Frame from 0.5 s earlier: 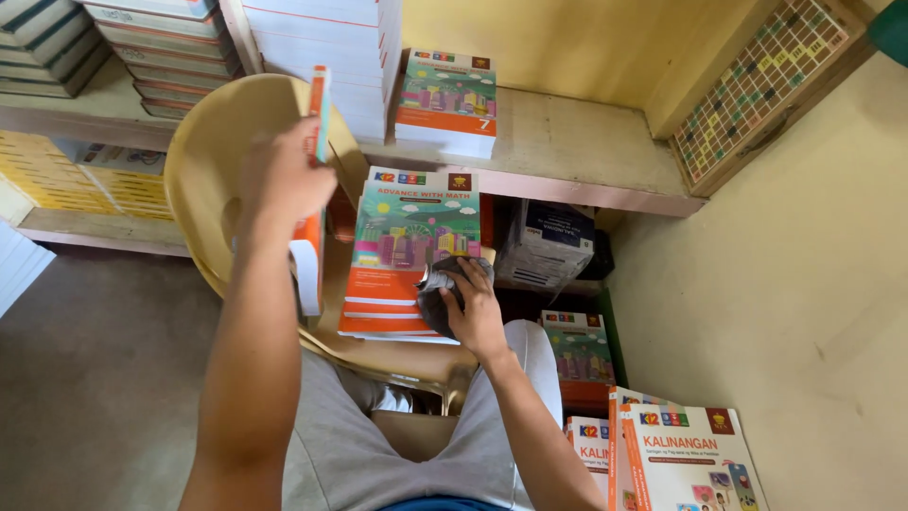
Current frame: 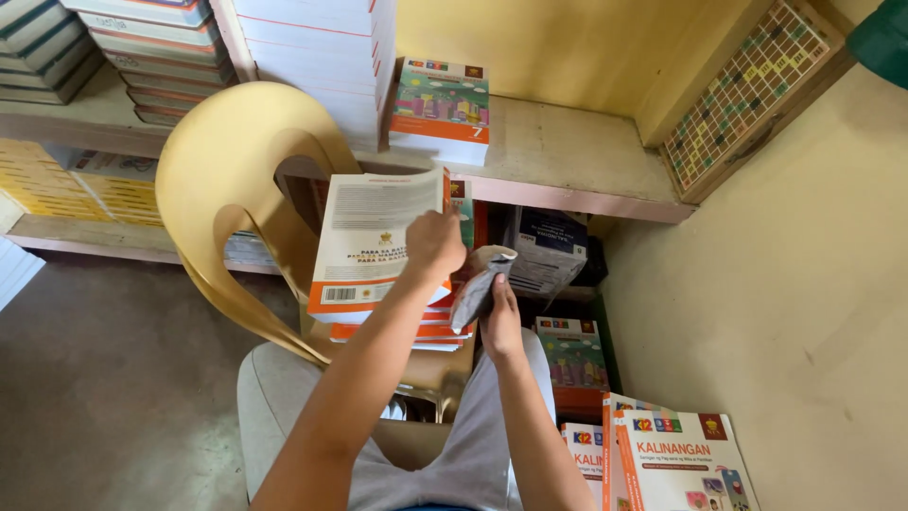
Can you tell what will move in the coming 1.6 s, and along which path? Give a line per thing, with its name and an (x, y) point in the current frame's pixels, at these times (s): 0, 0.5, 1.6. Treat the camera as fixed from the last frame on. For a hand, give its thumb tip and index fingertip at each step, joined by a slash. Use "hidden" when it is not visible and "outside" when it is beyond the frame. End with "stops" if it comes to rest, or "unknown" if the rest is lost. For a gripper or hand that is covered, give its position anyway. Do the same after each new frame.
orange and white textbook: (380, 243) (409, 247) (412, 244)
dark gray wiping cloth: (478, 284) (468, 287) (426, 204)
left hand: (449, 242)/(451, 214) (428, 218)/(424, 204) (383, 253)/(365, 228)
right hand: (502, 277)/(484, 269) (479, 273)/(481, 249) (419, 203)/(432, 179)

